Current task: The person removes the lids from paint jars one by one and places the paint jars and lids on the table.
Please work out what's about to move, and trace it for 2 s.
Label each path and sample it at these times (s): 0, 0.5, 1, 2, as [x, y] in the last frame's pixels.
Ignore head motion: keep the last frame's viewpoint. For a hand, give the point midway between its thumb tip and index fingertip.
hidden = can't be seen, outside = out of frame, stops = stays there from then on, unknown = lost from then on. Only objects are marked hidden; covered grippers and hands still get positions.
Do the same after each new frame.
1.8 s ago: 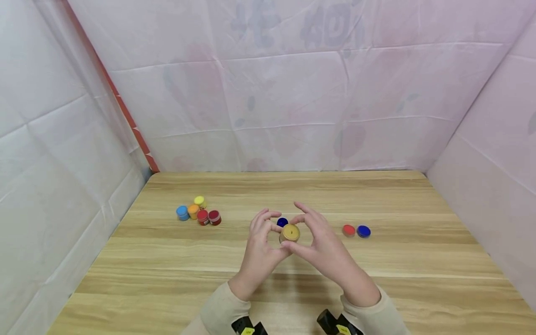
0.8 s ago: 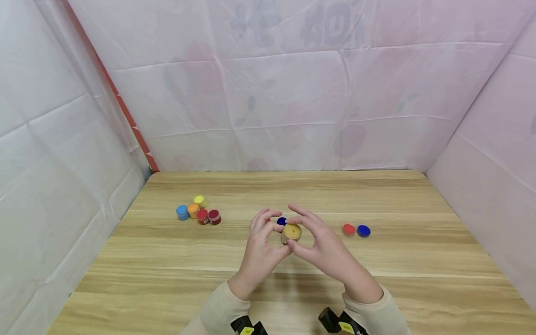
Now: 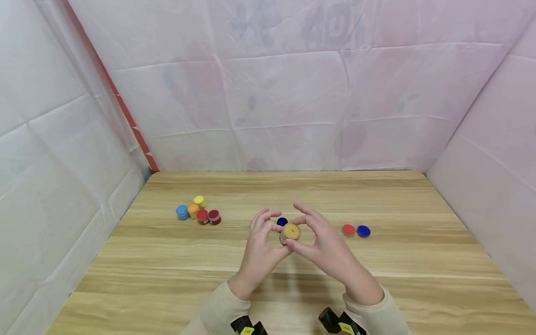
ochre paint jar: [286, 237] [290, 239] [294, 237] [306, 225]
ochre jar lid: [291, 231] [296, 231] [313, 218] [379, 228]
left hand: [300, 243] [305, 243] [306, 243] [316, 231]
right hand: [298, 237] [301, 238] [320, 220] [391, 230]

